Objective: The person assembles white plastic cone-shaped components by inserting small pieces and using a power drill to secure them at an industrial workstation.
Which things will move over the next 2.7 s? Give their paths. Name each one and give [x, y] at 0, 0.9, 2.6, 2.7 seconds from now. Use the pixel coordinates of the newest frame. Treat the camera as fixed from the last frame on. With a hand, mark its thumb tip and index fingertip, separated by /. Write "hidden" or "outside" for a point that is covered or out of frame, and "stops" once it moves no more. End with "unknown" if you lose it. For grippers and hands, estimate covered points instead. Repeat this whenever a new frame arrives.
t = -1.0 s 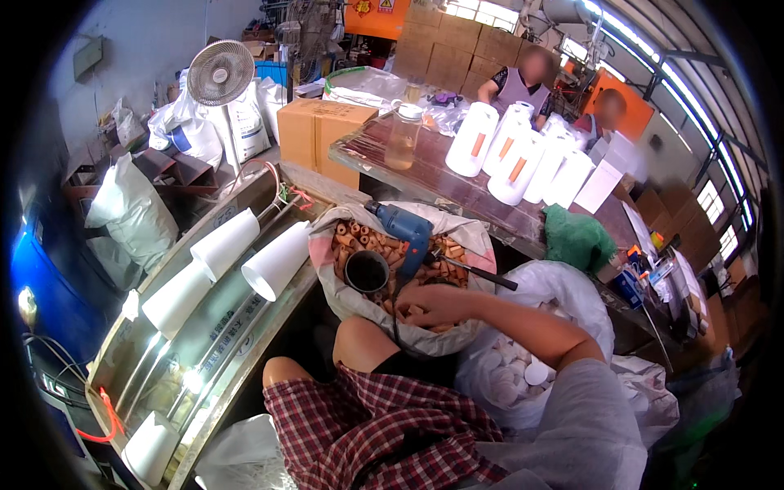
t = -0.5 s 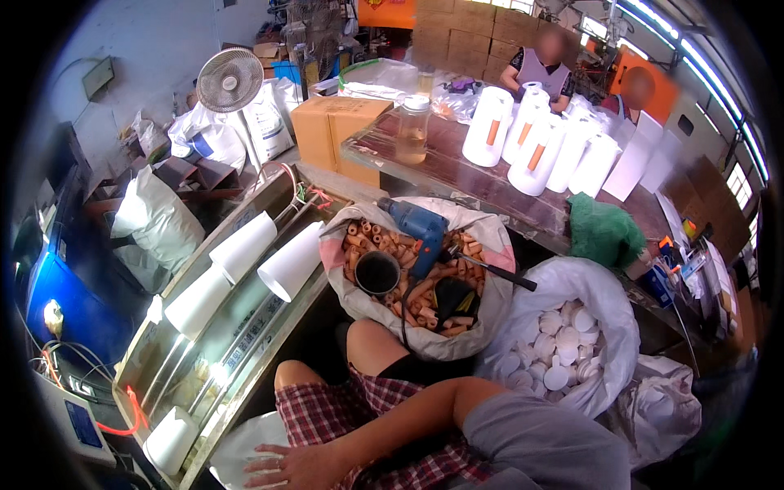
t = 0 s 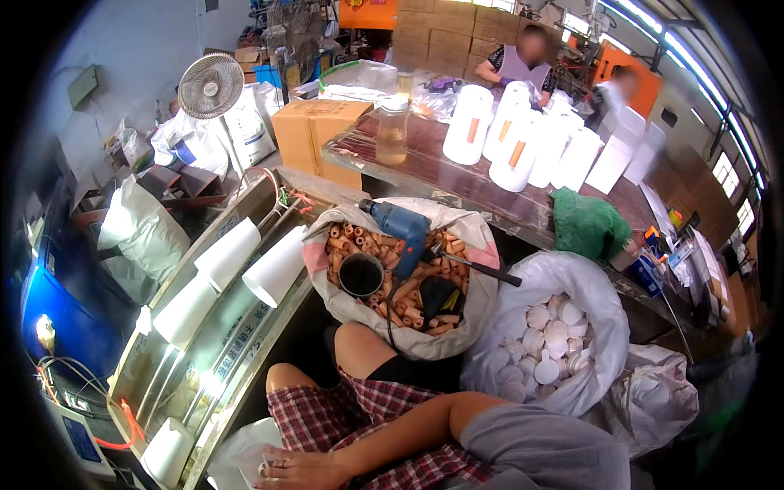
white plastic cone: [245, 453] [218, 424] [228, 333] [228, 333]
white plastic cone: [167, 451] [167, 451] [143, 422] [138, 417]
yellow and black glove: [440, 298] [440, 298] [455, 256] [451, 253]
left hand: [244, 435]/[247, 426] [190, 451]/[191, 436] [130, 402]/[108, 395] [125, 400]/[103, 395]
right hand: outside/[259, 489] [323, 406]/[301, 382] [460, 261]/[454, 249] [453, 260]/[447, 247]

